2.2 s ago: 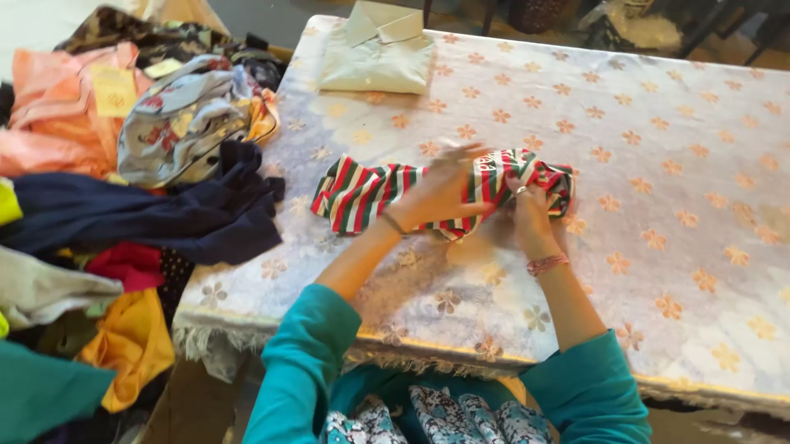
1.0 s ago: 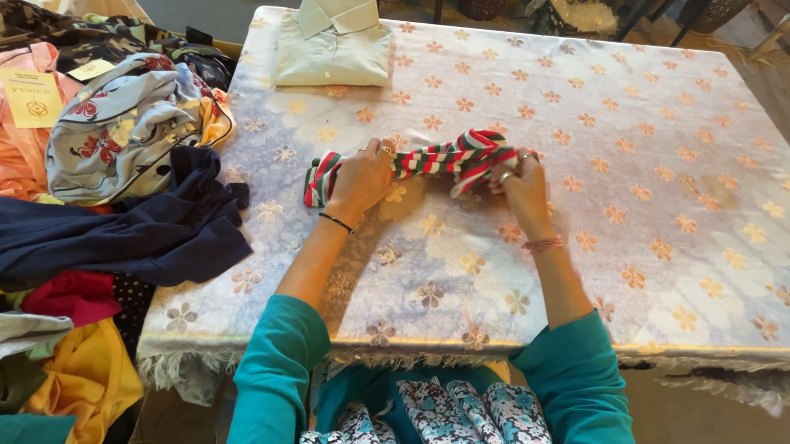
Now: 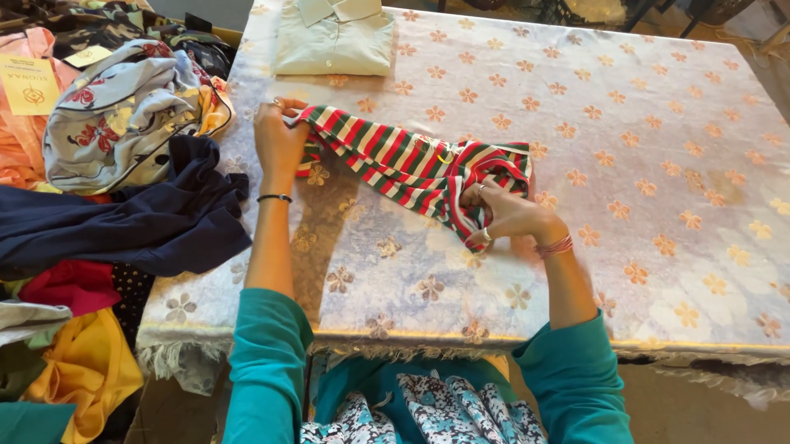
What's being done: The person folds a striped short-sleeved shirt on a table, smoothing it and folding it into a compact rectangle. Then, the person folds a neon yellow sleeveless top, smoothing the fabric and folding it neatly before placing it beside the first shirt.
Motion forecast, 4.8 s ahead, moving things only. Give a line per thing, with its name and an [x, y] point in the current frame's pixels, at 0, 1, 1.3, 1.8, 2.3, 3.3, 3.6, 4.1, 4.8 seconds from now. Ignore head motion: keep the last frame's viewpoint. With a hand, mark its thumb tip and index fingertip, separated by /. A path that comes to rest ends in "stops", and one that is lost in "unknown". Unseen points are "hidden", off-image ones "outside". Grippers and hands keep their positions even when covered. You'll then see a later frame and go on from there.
red, green and white striped shirt: [413, 166] [650, 282] [502, 193] [490, 170] [482, 223] [466, 259] [456, 212] [446, 152] [444, 162]
left hand: [306, 115]/[300, 107] [512, 276]/[525, 264] [380, 202]/[389, 201] [410, 200]/[398, 196] [379, 266]/[379, 262] [392, 155]/[390, 142] [355, 88]/[356, 79] [413, 142]/[394, 95] [379, 231]/[370, 231]

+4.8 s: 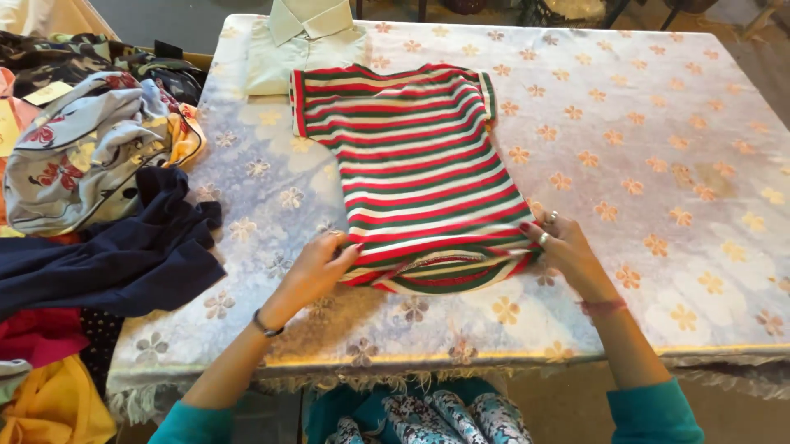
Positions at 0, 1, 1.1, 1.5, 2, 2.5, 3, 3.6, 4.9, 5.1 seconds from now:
red, green and white striped shirt: [420, 175] [421, 205] [421, 206] [418, 187] [420, 187] [420, 192] [421, 194] [419, 194] [416, 196] [413, 202]
left hand: [359, 249]/[350, 249] [322, 324]/[348, 308] [334, 326]/[358, 310] [339, 272]/[342, 274] [357, 278]/[353, 265] [335, 301]/[335, 296] [345, 297]/[330, 276] [425, 327]/[424, 266] [305, 154]/[285, 147] [294, 138]/[273, 150]
right hand: [520, 228]/[521, 233] [553, 306]/[539, 281] [556, 303]/[535, 286] [542, 256]/[540, 261] [532, 264]/[534, 264] [536, 281]/[532, 277] [535, 285]/[541, 273] [484, 305]/[485, 259] [385, 273]/[390, 253] [333, 362]/[328, 322]

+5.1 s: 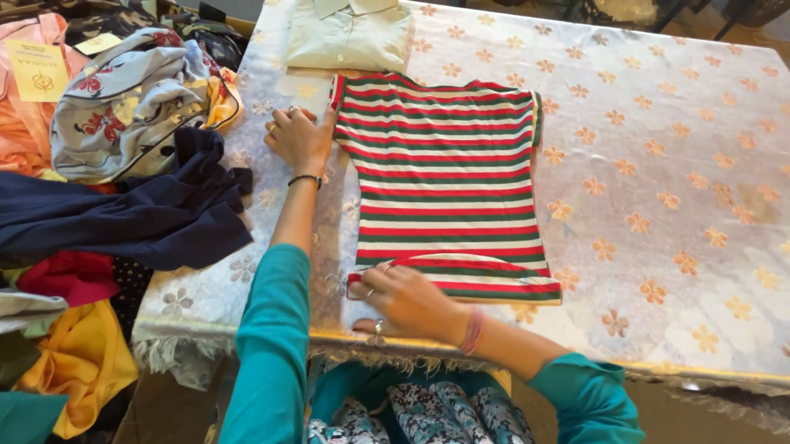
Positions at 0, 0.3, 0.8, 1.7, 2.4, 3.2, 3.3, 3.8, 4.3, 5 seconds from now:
red, green and white striped shirt: [446, 185] [445, 181] [466, 178] [475, 178] [475, 175] [462, 183] [460, 188] [467, 166] [453, 164] [461, 153]
left hand: [331, 111]/[309, 121] [340, 102]/[308, 88] [417, 69]/[405, 67] [441, 122]/[433, 96] [456, 133]/[430, 102] [567, 312]/[567, 289] [570, 296]/[565, 281] [558, 264]/[546, 251] [497, 260]/[500, 272] [470, 200]/[471, 207]
right hand: [354, 333]/[352, 293] [359, 294]/[340, 266] [409, 273]/[405, 263] [439, 280]/[444, 259] [522, 288]/[555, 255] [553, 162]/[581, 138] [554, 136]/[568, 138] [542, 87]/[551, 79] [476, 99]/[476, 91] [500, 220]/[504, 199]

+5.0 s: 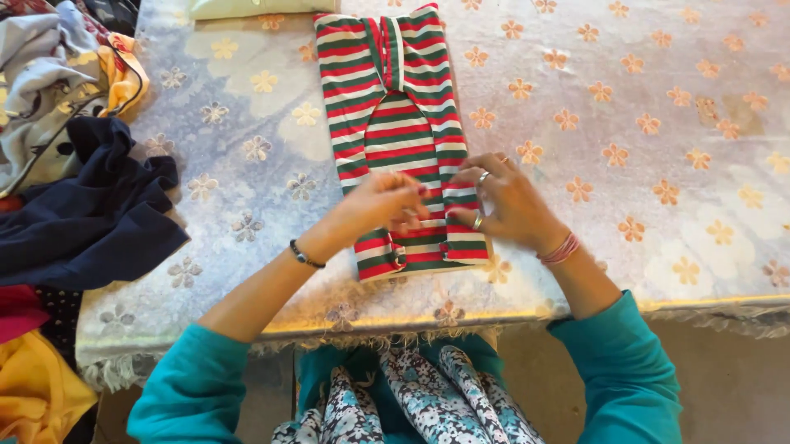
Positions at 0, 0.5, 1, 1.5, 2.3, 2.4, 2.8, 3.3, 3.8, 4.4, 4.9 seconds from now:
red, green and white striped shirt: [400, 142] [403, 149] [404, 150] [404, 152] [399, 228] [396, 194] [400, 168] [401, 169] [395, 153] [387, 134] [385, 131]
left hand: [419, 190]/[424, 195] [409, 51]/[366, 49] [394, 68]/[371, 47] [346, 213]/[368, 175] [365, 341]/[375, 328] [353, 228]/[362, 234] [344, 110]/[345, 121] [344, 115]/[314, 104] [351, 100]/[330, 82] [327, 193]/[334, 160] [321, 179]/[325, 174]
right hand: [452, 213]/[455, 188] [434, 237]/[432, 180] [440, 223]/[439, 183] [491, 235]/[475, 211] [517, 320]/[479, 306] [513, 237]/[523, 230] [439, 112]/[442, 123] [436, 113]/[462, 100] [457, 90]/[459, 69] [476, 192]/[460, 170] [458, 187]/[448, 165]

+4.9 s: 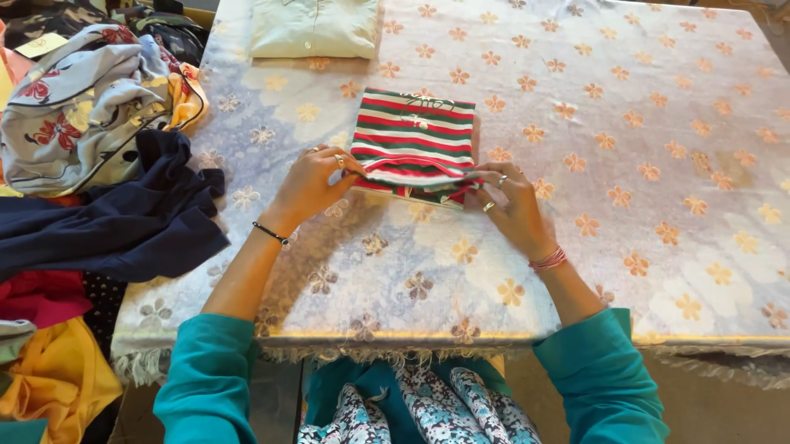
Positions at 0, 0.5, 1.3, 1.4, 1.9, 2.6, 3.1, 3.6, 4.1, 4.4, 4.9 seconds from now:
red, green and white striped shirt: [415, 143] [414, 146] [420, 149] [419, 151] [413, 145] [396, 171] [402, 169] [400, 170] [389, 176] [380, 175] [409, 124]
left hand: [355, 182]/[359, 177] [366, 164]/[362, 158] [414, 161]/[399, 131] [413, 162]/[393, 130] [367, 146]/[349, 147] [328, 134]/[316, 130] [370, 182]/[342, 183] [350, 174]/[343, 179] [313, 164]/[303, 147] [312, 161]/[301, 143] [350, 82]/[338, 69]
right hand: [478, 194]/[470, 173] [494, 188]/[478, 172] [429, 180]/[448, 145] [429, 184]/[449, 147] [465, 133]/[483, 111] [474, 180]/[473, 172] [465, 123]/[469, 137] [458, 135]/[463, 133] [449, 134]/[452, 141] [389, 115]/[406, 107] [437, 79]/[439, 68]

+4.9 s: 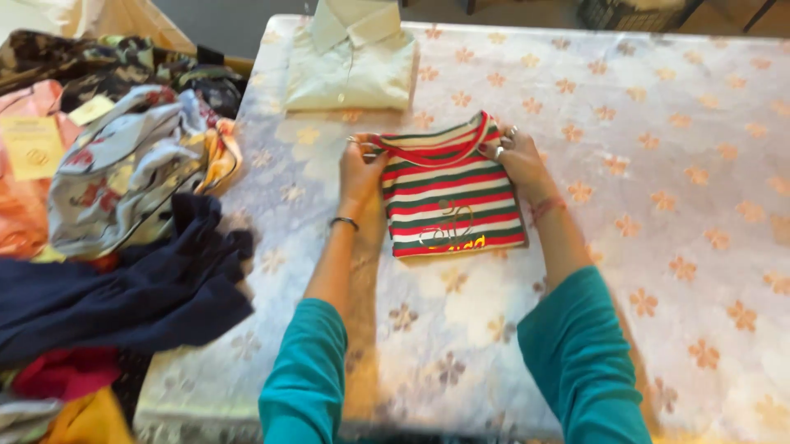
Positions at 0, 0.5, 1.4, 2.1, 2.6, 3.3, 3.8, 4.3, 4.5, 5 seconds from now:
red, green and white striped shirt: [449, 191] [467, 122] [475, 83] [457, 76] stops
neon yellow sleeveless top: hidden hidden hidden hidden outside outside outside outside outside [213, 232]
left hand: [389, 151]/[377, 139] [420, 79]/[423, 69] [477, 100]/[451, 78] [456, 158]/[435, 129] [443, 188]/[428, 163] [256, 179]/[219, 174] [60, 214]/outside outside outside [398, 183]/[407, 167]
right hand: [479, 148]/[480, 136] [502, 87]/[507, 83] [513, 91]/[527, 75] [510, 158]/[533, 132] [492, 201]/[507, 167] [488, 213]/[499, 184] [492, 214]/[502, 185] [490, 213]/[502, 185] stops

